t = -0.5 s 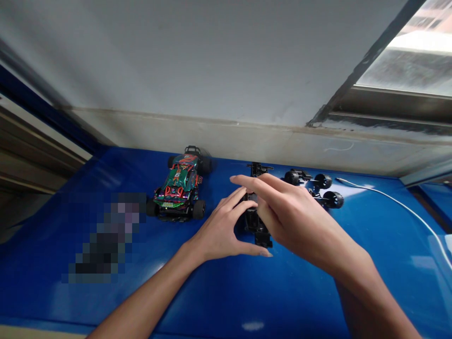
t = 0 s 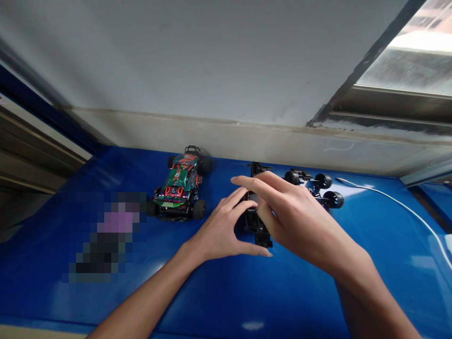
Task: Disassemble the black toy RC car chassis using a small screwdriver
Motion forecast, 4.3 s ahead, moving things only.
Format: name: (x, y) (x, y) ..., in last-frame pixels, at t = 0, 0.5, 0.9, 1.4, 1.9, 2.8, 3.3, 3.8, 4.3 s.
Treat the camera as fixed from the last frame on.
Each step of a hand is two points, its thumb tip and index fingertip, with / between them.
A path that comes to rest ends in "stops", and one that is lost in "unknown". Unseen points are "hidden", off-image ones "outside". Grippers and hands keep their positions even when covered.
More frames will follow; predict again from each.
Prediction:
small purple screwdriver: hidden (268, 206) (269, 206) (266, 207) (267, 207) (278, 203) (270, 209) (270, 208) (283, 202)
left hand: (272, 262)/(262, 202) (271, 260)/(263, 201) (272, 260)/(264, 203) (272, 258)/(264, 205) (271, 260)/(262, 199) (270, 261)/(259, 191) stops
right hand: (265, 201)/(233, 180) (262, 203)/(232, 179) (264, 204)/(231, 180) (261, 204)/(230, 181) (263, 203)/(233, 180) (268, 200)/(239, 180) (261, 206)/(232, 187) (259, 203)/(232, 186) (269, 198)/(242, 181)

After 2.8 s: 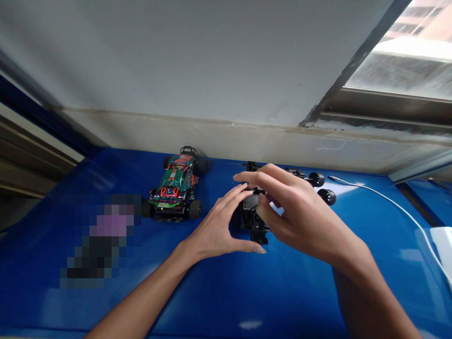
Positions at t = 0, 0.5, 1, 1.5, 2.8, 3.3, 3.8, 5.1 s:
small purple screwdriver: (273, 201) (265, 207) (265, 206) (277, 200) hidden hidden (270, 202) hidden
right hand: (263, 198)/(234, 179) (256, 204)/(228, 186) (254, 201)/(227, 185) (264, 195)/(238, 179) (252, 193)/(245, 181) (259, 197)/(247, 189) (260, 198)/(241, 180) (255, 197)/(242, 189)

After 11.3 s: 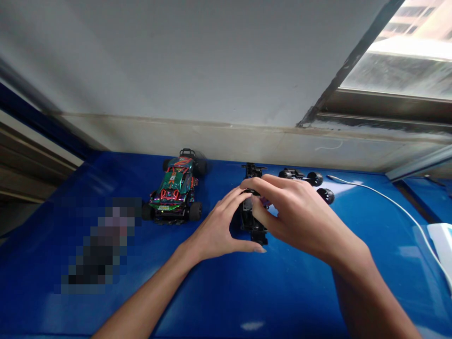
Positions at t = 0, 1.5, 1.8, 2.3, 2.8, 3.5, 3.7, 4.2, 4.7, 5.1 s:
right hand: (257, 197)/(242, 189) (256, 199)/(241, 191) (256, 199)/(242, 190) (257, 199)/(237, 180) (257, 198)/(245, 191) (258, 201)/(236, 173) (250, 197)/(243, 188) (251, 199)/(239, 178) (250, 199)/(241, 184) (258, 202)/(238, 182)

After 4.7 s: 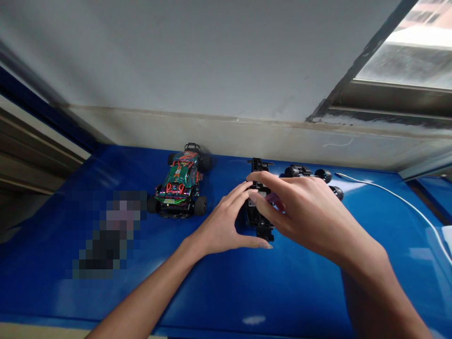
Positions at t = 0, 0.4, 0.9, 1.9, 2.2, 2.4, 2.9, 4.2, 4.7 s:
right hand: (257, 195)/(248, 180) (265, 198)/(245, 177) (265, 197)/(247, 181) (263, 194)/(246, 177) (257, 194)/(249, 182) (262, 194)/(246, 178) (264, 195)/(250, 184) (260, 192)/(248, 179) (260, 192)/(249, 181)

